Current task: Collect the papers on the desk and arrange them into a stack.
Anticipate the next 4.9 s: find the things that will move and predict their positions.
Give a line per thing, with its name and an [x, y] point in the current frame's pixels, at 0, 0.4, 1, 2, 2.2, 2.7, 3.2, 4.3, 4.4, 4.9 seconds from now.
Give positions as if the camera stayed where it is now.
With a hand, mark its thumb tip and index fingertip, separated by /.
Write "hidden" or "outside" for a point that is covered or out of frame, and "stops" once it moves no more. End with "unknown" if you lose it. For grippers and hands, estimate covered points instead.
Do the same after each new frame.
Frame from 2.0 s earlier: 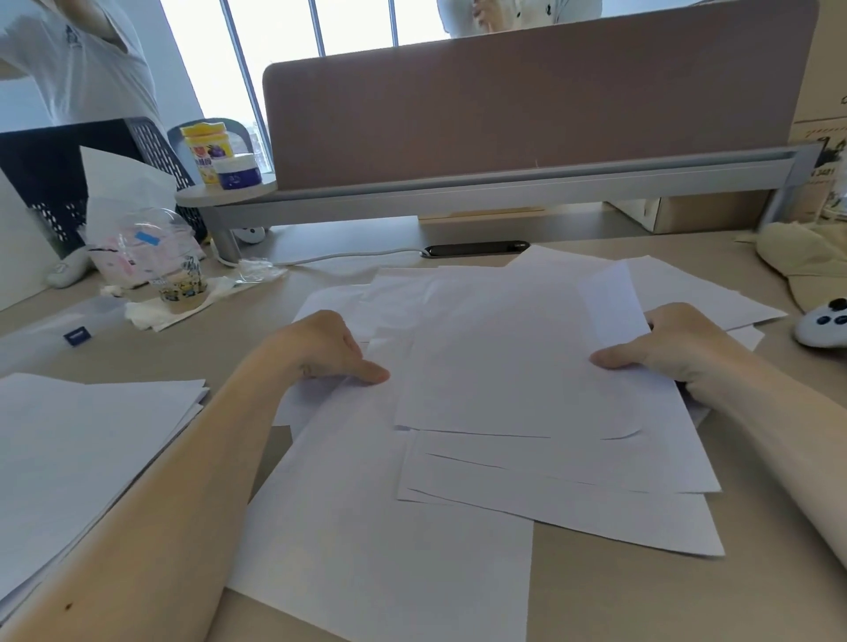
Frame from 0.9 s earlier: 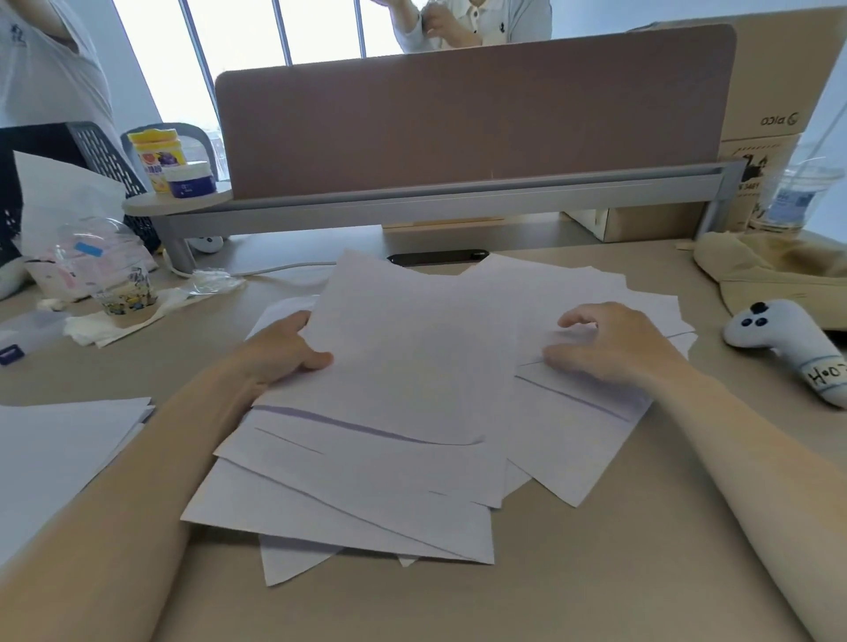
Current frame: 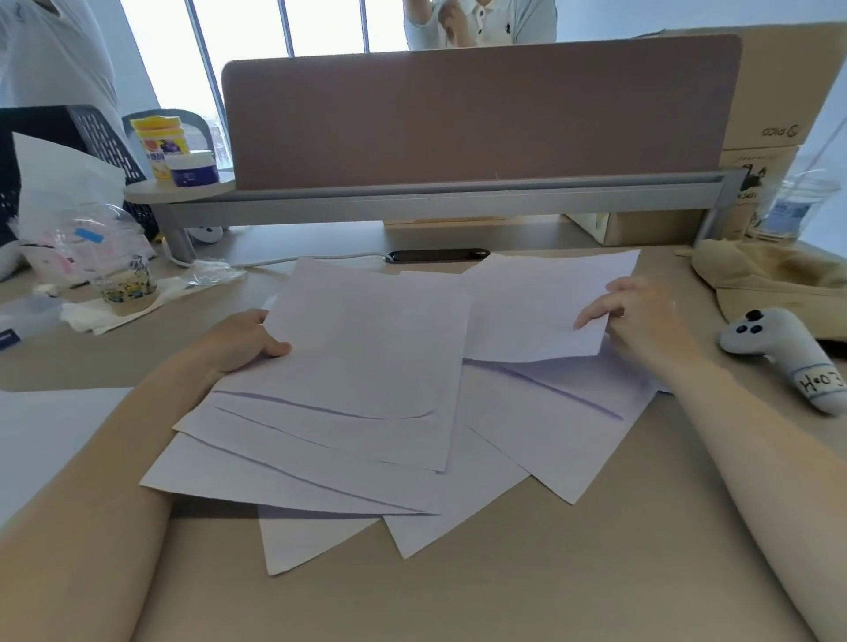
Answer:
bunch of white paper sheets: [337, 384] [345, 371] [347, 359] [409, 372] [410, 385] [422, 386] [362, 372] [383, 379] [382, 379] [359, 385]
white paper sheets: [543, 307] [549, 330] [606, 330] [573, 294] [436, 315] [403, 372] hidden hidden hidden hidden
white paper sheets: hidden hidden hidden hidden hidden [550, 289] [536, 319] [511, 328] [505, 328] [482, 284]
left hand: [287, 349]/[287, 333] [287, 347]/[285, 330] [283, 341]/[278, 317] [348, 345]/[359, 311] [342, 292]/[378, 328] [353, 340]/[323, 316] [299, 345]/[285, 318] [330, 346]/[327, 314] [329, 347]/[326, 316] [301, 342]/[303, 312]
right hand: [627, 321]/[580, 330] [643, 338]/[602, 334] [652, 319]/[651, 319] [544, 231]/[551, 227] [385, 265]/[400, 263] [517, 341]/[532, 337] [530, 354]/[580, 333] [524, 315]/[539, 310] [511, 318]/[520, 316] [479, 322]/[493, 320]

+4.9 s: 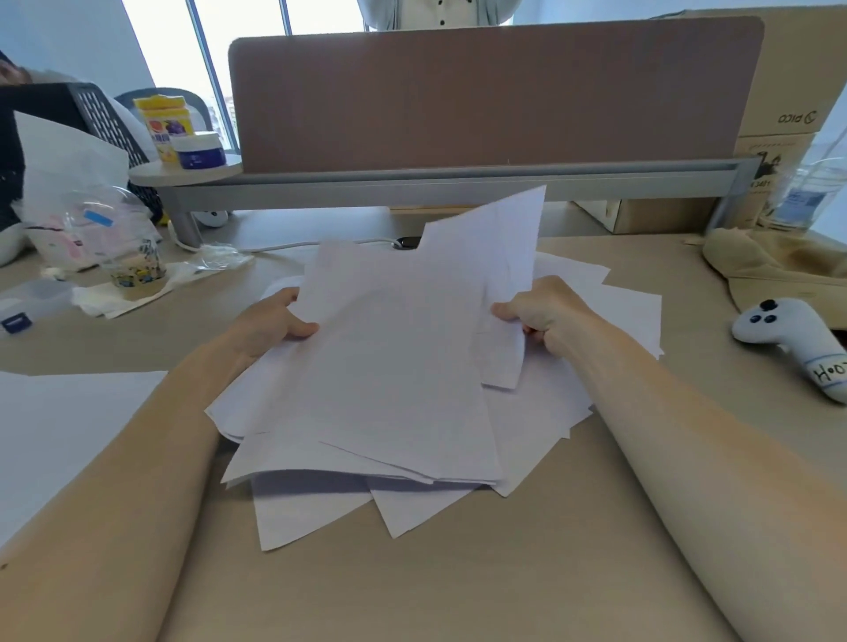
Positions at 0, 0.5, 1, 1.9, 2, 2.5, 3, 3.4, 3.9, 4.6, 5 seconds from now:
bunch of white paper sheets: [371, 371] [347, 349] [361, 454] [398, 385] [424, 384] [407, 297] [134, 280] [22, 403] [29, 444] stops
white paper sheets: [496, 271] [567, 229] [471, 304] [513, 281] [466, 317] hidden hidden hidden hidden hidden hidden
left hand: [315, 328]/[316, 298] [274, 326]/[252, 294] [329, 311]/[348, 319] [326, 325]/[349, 311] [359, 309]/[369, 311] [328, 280]/[278, 201] outside outside outside [330, 351]/[288, 326] [354, 334]/[329, 293]
right hand: [492, 309]/[505, 307] [621, 276]/[627, 272] [576, 290]/[583, 306] [567, 292]/[562, 300] [533, 312]/[529, 317] [480, 280]/[509, 270] [222, 293]/[222, 291] [135, 354]/[136, 356] [135, 347]/[130, 344] [489, 347]/[523, 319] [504, 368]/[527, 324]

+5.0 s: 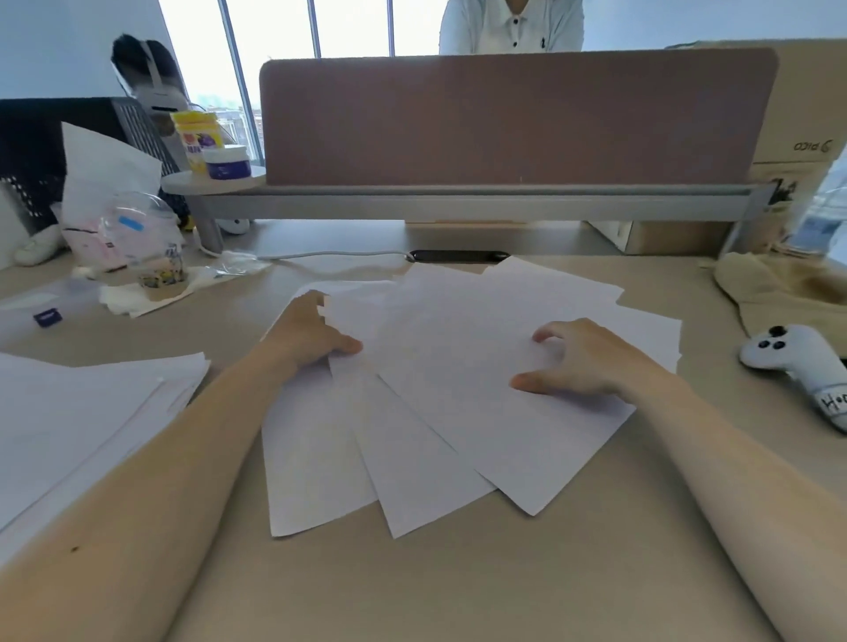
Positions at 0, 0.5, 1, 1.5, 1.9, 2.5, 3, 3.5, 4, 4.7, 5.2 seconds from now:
pile of loose white paper sheets: [470, 384] [472, 386] [462, 386] [400, 390] [384, 412] [392, 392] [400, 380] [428, 390] [465, 387] [434, 373] [425, 375]
white paper sheet: hidden hidden hidden [592, 378] [592, 378] [569, 353] [549, 310] [451, 351] [456, 348] hidden hidden
left hand: [364, 342]/[342, 302] [354, 358]/[372, 315] [347, 340]/[368, 324] [351, 341]/[346, 329] [329, 361]/[318, 364] [323, 351]/[319, 343] [325, 350]/[308, 318] [348, 320]/[326, 309] [396, 350]/[395, 331] [357, 355]/[360, 336] [345, 347]/[350, 334]
right hand: [508, 382]/[533, 340] [564, 364]/[609, 368] [584, 344]/[602, 342] [530, 289]/[537, 295] [533, 370]/[560, 332] [529, 386]/[531, 362] [588, 330]/[589, 332] [515, 326]/[538, 330] [519, 357]/[536, 341] [582, 346]/[616, 314] [596, 334]/[604, 342]

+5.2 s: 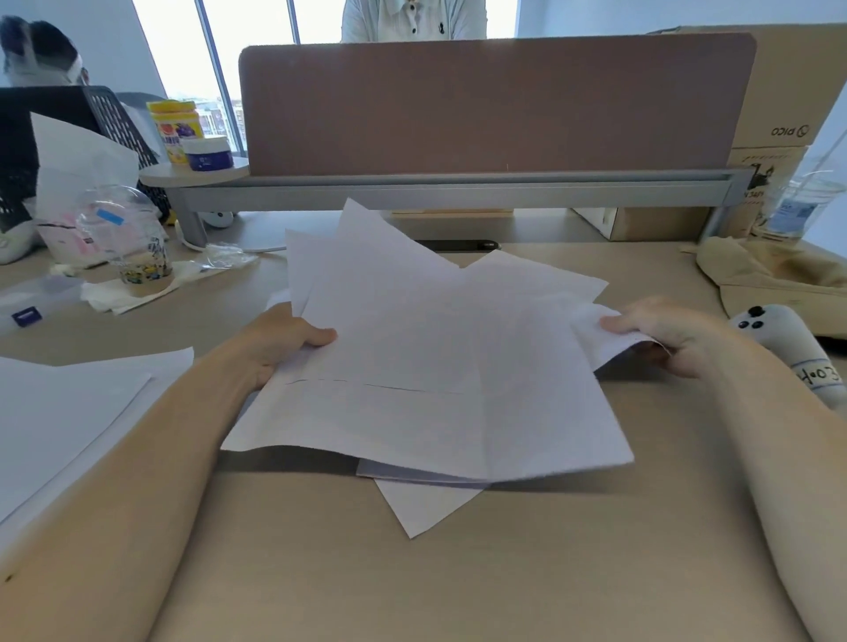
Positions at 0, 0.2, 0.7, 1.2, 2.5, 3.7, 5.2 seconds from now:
pile of loose white paper sheets: [417, 364] [415, 358] [420, 361] [427, 366] [447, 372] [460, 369] [528, 351]
white paper sheet: [582, 338] [576, 319] [554, 306] [581, 209] [461, 358] hidden hidden
white paper sheet: [254, 339] [254, 339] [254, 339] [254, 339] [255, 232] [462, 358] hidden
left hand: [336, 339]/[340, 326] [338, 338]/[341, 325] [364, 336]/[374, 326] [365, 350]/[371, 335] [179, 190]/[179, 182] [388, 338]/[383, 331] [298, 323]/[315, 322]
right hand: [583, 319]/[592, 327] [602, 268]/[584, 301] [549, 325]/[538, 317] [617, 250]/[621, 244] [500, 387]/[484, 346] [515, 348]/[531, 334] [594, 332]/[590, 330]

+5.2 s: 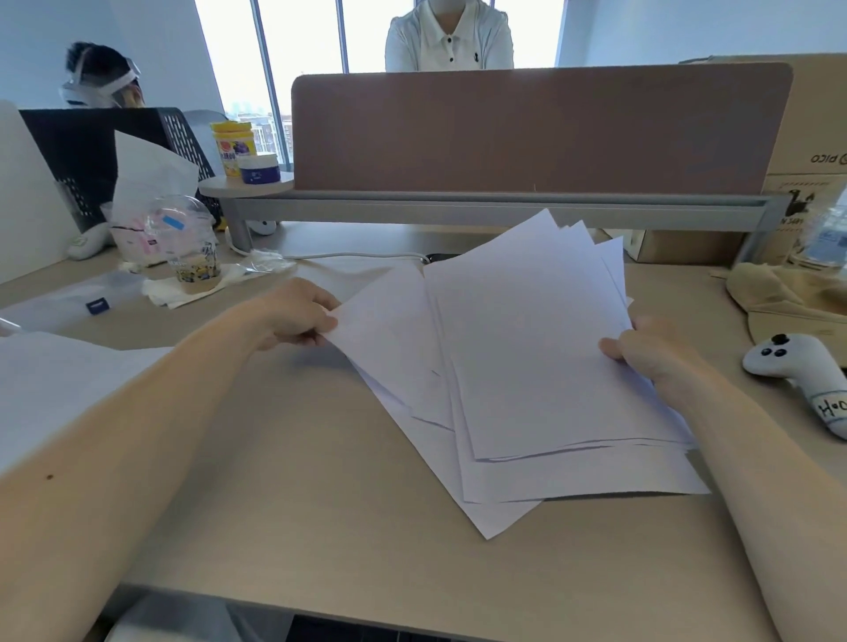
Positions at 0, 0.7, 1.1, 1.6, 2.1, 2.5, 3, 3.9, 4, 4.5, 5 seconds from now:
pile of loose white paper sheets: [543, 364] [511, 388] [474, 398] [409, 371] [396, 374] [406, 367] [402, 373] [412, 377] [409, 395] [418, 371] [438, 385]
white paper sheet: [592, 302] [592, 302] [592, 302] [552, 310] [555, 331] [524, 210] [421, 310] [436, 249] [406, 287] [416, 339] hidden
left hand: [328, 325]/[343, 325] [378, 343]/[340, 343] [379, 319]/[373, 330] [352, 344]/[351, 329] [343, 339]/[342, 333] [350, 336]/[350, 335] [352, 346]/[350, 335] [345, 328]/[347, 333] [335, 297]/[353, 315] [367, 343]/[359, 333] [391, 318]/[386, 325]
right hand: [608, 349]/[604, 348] [560, 358]/[587, 363] [540, 379]/[562, 379] [574, 326]/[595, 328] [567, 345]/[600, 342] [590, 259]/[580, 253] [464, 344]/[479, 343] [473, 314]/[464, 317] [437, 361]/[430, 367] [544, 356]/[563, 337] [515, 352]/[540, 337]

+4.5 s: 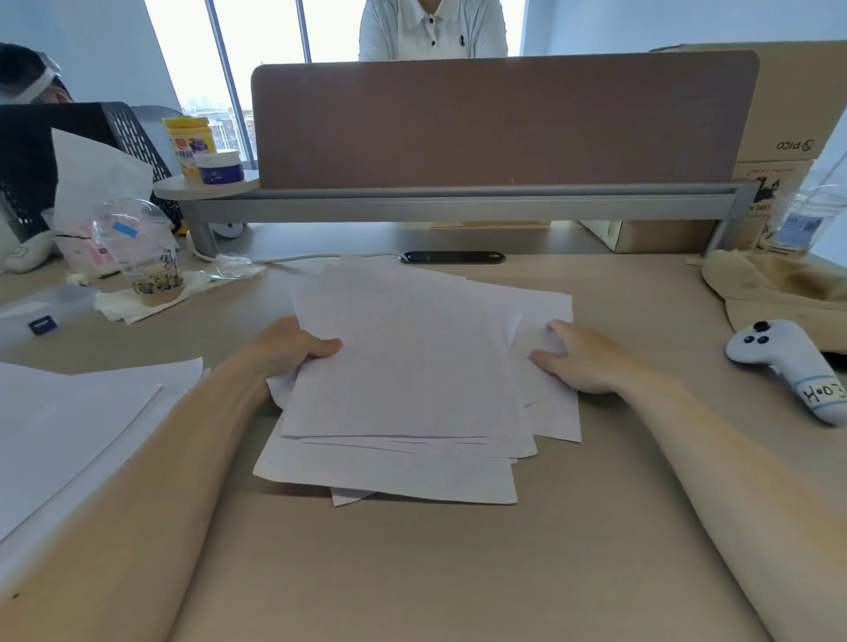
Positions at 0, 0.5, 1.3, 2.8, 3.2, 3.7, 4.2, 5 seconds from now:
pile of loose white paper sheets: [404, 377] [425, 391] [446, 374] [431, 264] [365, 259] [95, 360] outside outside
left hand: [348, 352]/[338, 341] [372, 324]/[367, 331] [405, 352]/[389, 322] [375, 204]/[326, 161] [269, 219]/[278, 235] outside outside outside
right hand: [532, 354]/[549, 333] [503, 352]/[526, 335] [500, 350]/[573, 292] [491, 227]/[490, 206] [428, 252]/[434, 254] [185, 303]/[205, 313] [67, 388]/[97, 383] [32, 422]/[97, 381]

